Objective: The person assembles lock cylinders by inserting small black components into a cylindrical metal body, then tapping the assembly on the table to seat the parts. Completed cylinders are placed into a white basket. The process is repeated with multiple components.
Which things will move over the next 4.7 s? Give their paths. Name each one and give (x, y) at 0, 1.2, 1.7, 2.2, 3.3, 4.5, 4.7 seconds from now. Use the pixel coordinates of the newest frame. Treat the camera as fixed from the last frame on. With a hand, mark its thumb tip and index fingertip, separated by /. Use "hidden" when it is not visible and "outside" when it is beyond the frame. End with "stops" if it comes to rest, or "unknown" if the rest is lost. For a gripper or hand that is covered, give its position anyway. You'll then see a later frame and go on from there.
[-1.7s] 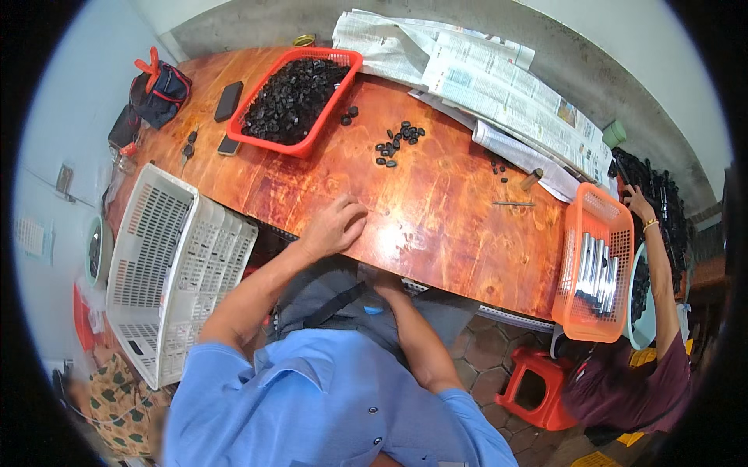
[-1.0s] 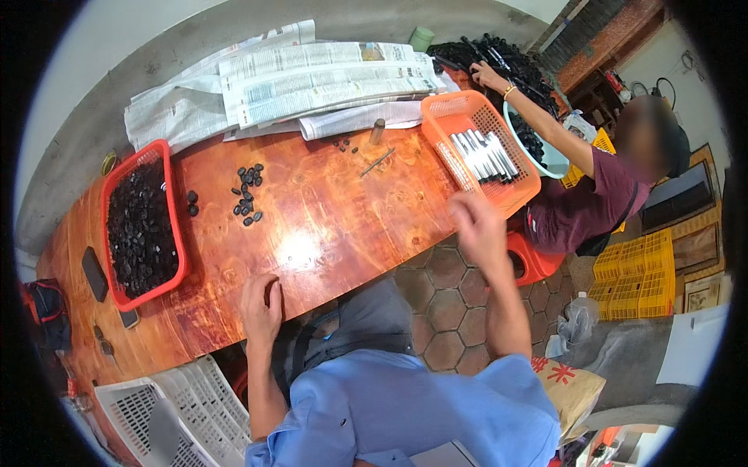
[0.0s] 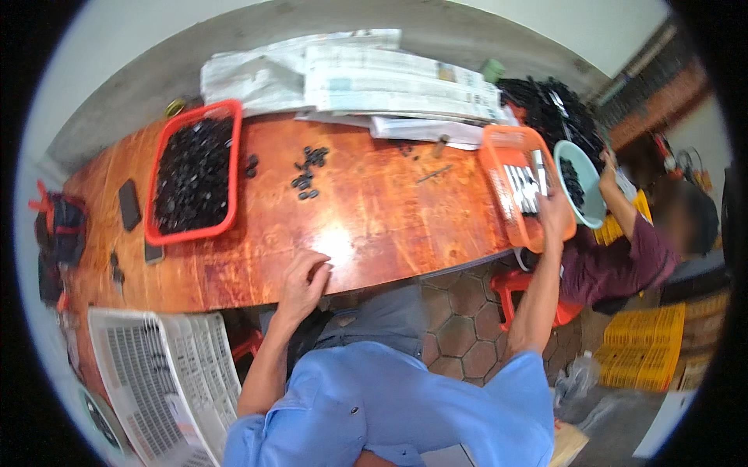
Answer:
silver metal cylinder body: (540, 174) (314, 246) (310, 246) (312, 248) stops
small black oval button: (313, 193) (313, 193) (315, 191) (335, 212) stops
thin metal pick tool: (434, 174) (434, 174) (434, 174) (434, 174) (432, 177) (345, 234) (342, 236)
left hand: (326, 266)/(326, 260) (323, 248)/(321, 228) (316, 245)/(317, 225) (318, 247)/(319, 225) (320, 250)/(322, 230) stops
right hand: (540, 194)/(548, 197) (346, 261)/(345, 258) (319, 193)/(320, 187) (341, 212)/(340, 201) (432, 181)/(431, 173) (346, 232)/(340, 230) (339, 236)/(335, 232)

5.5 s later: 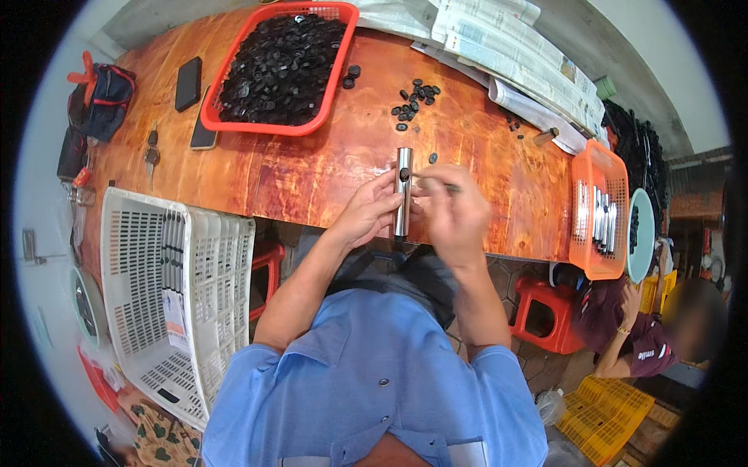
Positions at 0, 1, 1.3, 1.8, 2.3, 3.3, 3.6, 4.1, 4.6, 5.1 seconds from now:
silver metal cylinder body: (403, 194) (408, 196) (407, 195) (407, 195) (406, 195) (384, 175) (373, 171) (383, 182) (368, 108) (313, 82)
thin metal pick tool: (436, 183) (453, 193) (482, 194) (526, 172) (531, 164) stops
left hand: (404, 193)/(413, 174) (408, 196)/(412, 170) (408, 195)/(411, 171) (409, 195)/(408, 170) (409, 197)/(408, 169) (377, 169)/(395, 185) (378, 170)/(389, 181) (376, 148)/(395, 159) (361, 83)/(375, 79) (289, 64)/(308, 51)
right hand: (429, 185)/(429, 172) (460, 191)/(452, 186) (491, 186)/(484, 180) (523, 174)/(525, 166) (533, 168)/(532, 157) (484, 169)/(487, 163) (483, 170)/(486, 165) (473, 171)/(475, 164) (433, 162)/(438, 150) (436, 160)/(441, 152)

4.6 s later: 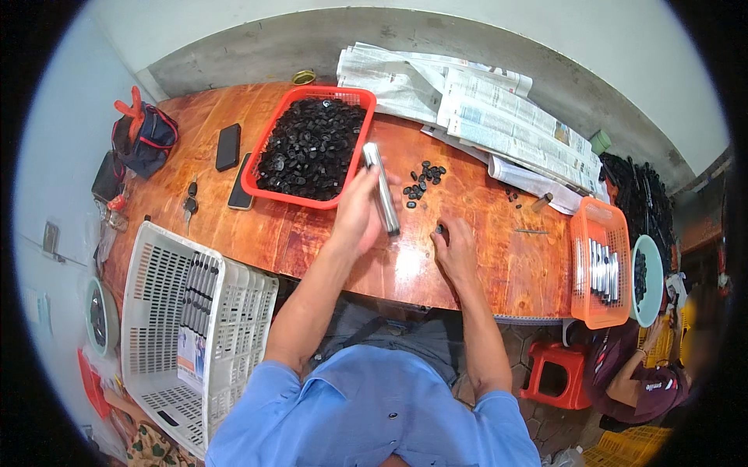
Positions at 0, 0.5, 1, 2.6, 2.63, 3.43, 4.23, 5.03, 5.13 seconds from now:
silver metal cylinder body: (381, 189) (336, 165) (429, 262) (425, 302) (424, 302) (433, 269) (426, 249) stops
small black oval button: (441, 228) (440, 229) (460, 238) hidden hidden hidden hidden hidden hidden
left hand: (375, 168)/(387, 164) (317, 149)/(332, 137) (423, 247)/(437, 246) (433, 275)/(440, 296) (433, 275)/(441, 296) (431, 276)/(432, 272) (423, 261)/(428, 241) stops
right hand: (439, 235)/(443, 224) (441, 234)/(446, 226) (461, 246)/(464, 235) (439, 261)/(431, 256) (440, 261)/(432, 255) (450, 255)/(443, 248) (447, 255)/(445, 243) (443, 259)/(447, 249) (440, 246)/(444, 240)

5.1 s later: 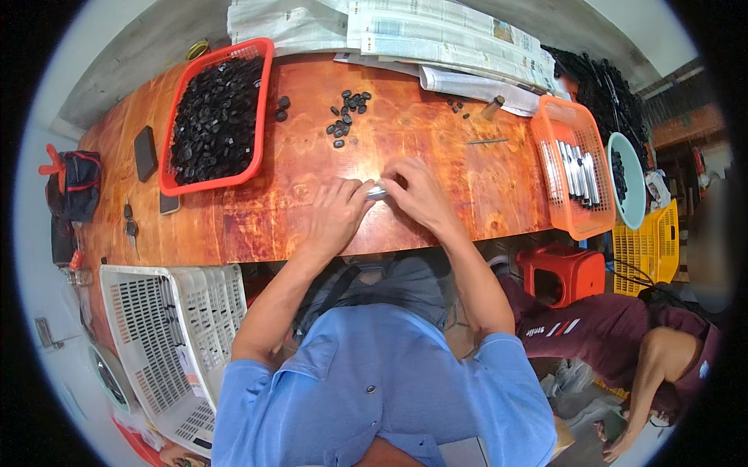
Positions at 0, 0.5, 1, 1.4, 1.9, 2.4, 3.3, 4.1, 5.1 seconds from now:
silver metal cylinder body: (370, 193) (367, 195) (371, 204) (368, 192) (364, 199) (356, 202) (376, 201) (356, 220) (352, 222)
left hand: (372, 204)/(370, 184) (371, 205)/(369, 185) (369, 214)/(370, 192) (370, 204)/(368, 183) (368, 206)/(365, 188) (350, 183)/(370, 184) (376, 216)/(380, 189) (365, 225)/(369, 208) (360, 224)/(364, 199)
right hand: (384, 181)/(389, 172) (373, 157)/(385, 138) (373, 165)/(386, 137) (371, 157)/(386, 131) (369, 161)/(384, 134) (398, 140)/(402, 132) (393, 143)/(396, 139) (446, 138)/(450, 128) (493, 113)/(505, 108)

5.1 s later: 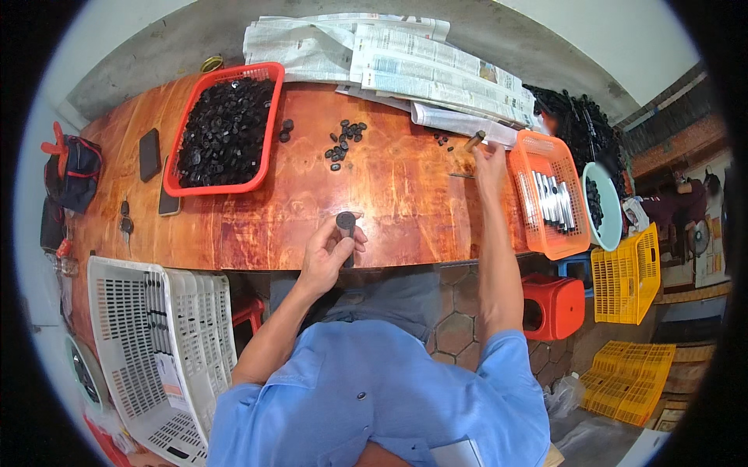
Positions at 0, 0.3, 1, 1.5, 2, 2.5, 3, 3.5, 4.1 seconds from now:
silver metal cylinder body: (346, 236) (352, 234) (349, 237) (368, 248) (370, 252) (375, 258) (371, 257) (374, 253) (346, 269)
short metal tube tool with black tip: (475, 141) (483, 141) (445, 175) (405, 231) (400, 234) (399, 246) (402, 242) (404, 239) hidden
left hand: (353, 238)/(357, 216) (357, 251)/(361, 224) (354, 252)/(359, 228) (374, 259)/(379, 240) (377, 263)/(380, 243) (381, 267)/(384, 255) (378, 264)/(377, 248) (380, 264)/(383, 252) (356, 265)/(360, 248)
right hand: (477, 148)/(488, 144) (473, 139)/(481, 138) (440, 178)/(443, 169) (408, 241)/(409, 219) (405, 240)/(403, 222) (416, 207)/(403, 222) (432, 192)/(412, 222) (427, 197)/(412, 205) (479, 148)/(479, 139)

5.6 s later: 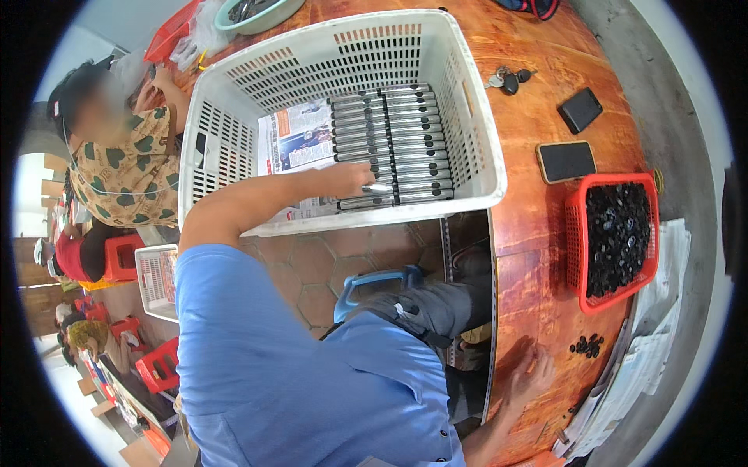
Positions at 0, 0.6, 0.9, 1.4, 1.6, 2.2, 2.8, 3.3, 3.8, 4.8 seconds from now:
silver metal cylinder body: (370, 188) (329, 127) (308, 118) (302, 112) (305, 110) (304, 109) hidden hidden hidden hidden
silver metal cylinder body: hidden hidden hidden hidden hidden hidden hidden outside outside (528, 408)
left hand: (361, 194)/(368, 184) (328, 137)/(328, 126) (305, 126)/(308, 114) (312, 114)/(316, 108) (316, 115)/(320, 106) (308, 122)/(313, 104) (324, 69)/(331, 55) (531, 242)/(549, 237) (521, 350)/(529, 350) (516, 397)/(530, 383)
right hand: (533, 353)/(538, 348) (519, 347)/(527, 340) (522, 348)/(530, 341) (522, 350)/(529, 343) (520, 349)/(527, 342) (518, 339)/(526, 332) (499, 343)/(507, 341) (507, 463)/(510, 464) outside (498, 391)/(509, 396)

